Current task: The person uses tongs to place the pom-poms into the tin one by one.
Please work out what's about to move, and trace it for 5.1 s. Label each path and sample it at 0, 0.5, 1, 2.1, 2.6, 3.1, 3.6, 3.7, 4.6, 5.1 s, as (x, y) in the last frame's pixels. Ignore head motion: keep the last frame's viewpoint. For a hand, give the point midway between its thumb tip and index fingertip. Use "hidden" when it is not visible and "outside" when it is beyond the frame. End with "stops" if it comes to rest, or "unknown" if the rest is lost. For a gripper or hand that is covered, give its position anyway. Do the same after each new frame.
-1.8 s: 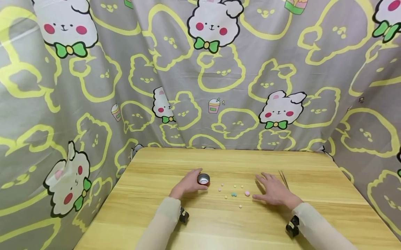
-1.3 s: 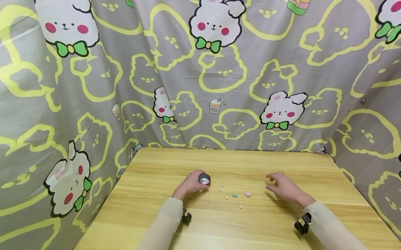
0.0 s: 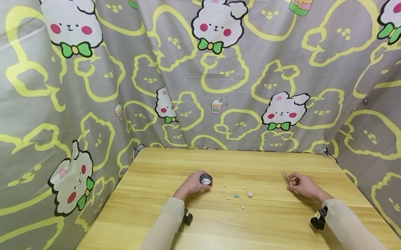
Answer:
metal tweezers: (287, 180) (287, 179) (288, 179) (287, 180) (283, 181) (276, 183) (271, 186) (269, 186) (263, 190) (261, 191)
right hand: (289, 184) (289, 182) (288, 182) (289, 186) (285, 185) (279, 186) (272, 188) (271, 188) (264, 192) (262, 194)

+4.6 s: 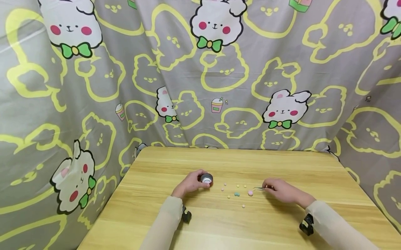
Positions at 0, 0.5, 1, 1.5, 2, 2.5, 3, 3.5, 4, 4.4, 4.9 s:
metal tweezers: (261, 188) (260, 190) (259, 189) (260, 191) (260, 191) (259, 191) (260, 188) (258, 182) (255, 176) (249, 171) (241, 169)
large pink pom-pom: (251, 193) (251, 193) (251, 193) (251, 193) (251, 193) (252, 194) (252, 191) (250, 184) (246, 177) (240, 173) (232, 170)
right hand: (265, 191) (262, 192) (263, 192) (263, 194) (263, 193) (263, 194) (263, 191) (262, 185) (258, 179) (251, 174) (243, 171)

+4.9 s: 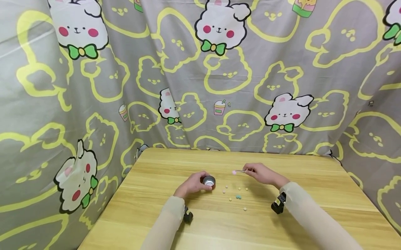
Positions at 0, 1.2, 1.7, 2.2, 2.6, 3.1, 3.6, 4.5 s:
metal tweezers: (243, 172) (226, 172) (222, 174) (220, 176) stops
large pink pom-pom: (234, 172) (217, 174) (213, 178) (212, 179) stops
right hand: (245, 174) (227, 175) (223, 176) (222, 178) stops

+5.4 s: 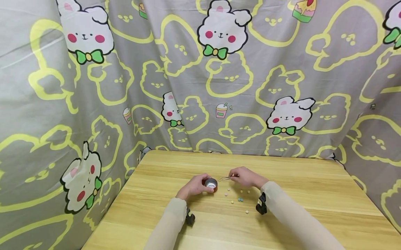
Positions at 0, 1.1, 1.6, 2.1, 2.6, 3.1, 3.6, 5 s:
metal tweezers: (229, 178) (246, 176) (255, 178) (257, 186) (257, 189) (256, 190) (256, 190) (256, 186)
right hand: (231, 180) (248, 178) (256, 180) (259, 189) (259, 192) (258, 193) (258, 193) (259, 189)

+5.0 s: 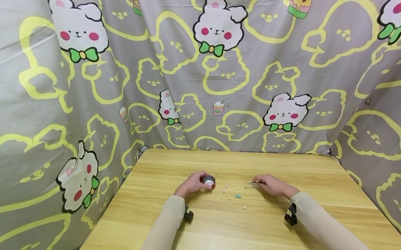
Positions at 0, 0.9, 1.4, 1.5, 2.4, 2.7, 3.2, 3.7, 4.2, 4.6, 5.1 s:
metal tweezers: (253, 183) (243, 175) (235, 172) (233, 171) (221, 174) (219, 176) (218, 177) (218, 176) (219, 174) (225, 171) (237, 170)
small yellow pom-pom: (246, 184) (235, 177) (227, 174) (225, 173) (214, 176) (212, 178) (211, 180) hidden hidden hidden hidden
right hand: (256, 185) (245, 177) (236, 174) (234, 174) (223, 176) (221, 178) (219, 179) (219, 179) (220, 177) (226, 174) (237, 173)

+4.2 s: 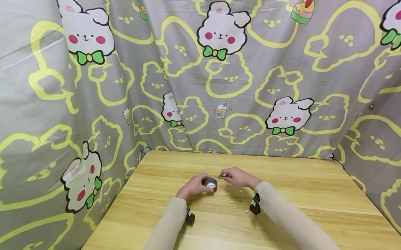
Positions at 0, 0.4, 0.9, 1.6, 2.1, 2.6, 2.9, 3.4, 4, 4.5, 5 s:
metal tweezers: (221, 177) (227, 174) (239, 173) (246, 176) (252, 181) (250, 186) stops
right hand: (222, 179) (228, 177) (239, 176) (248, 178) (253, 184) (252, 189) stops

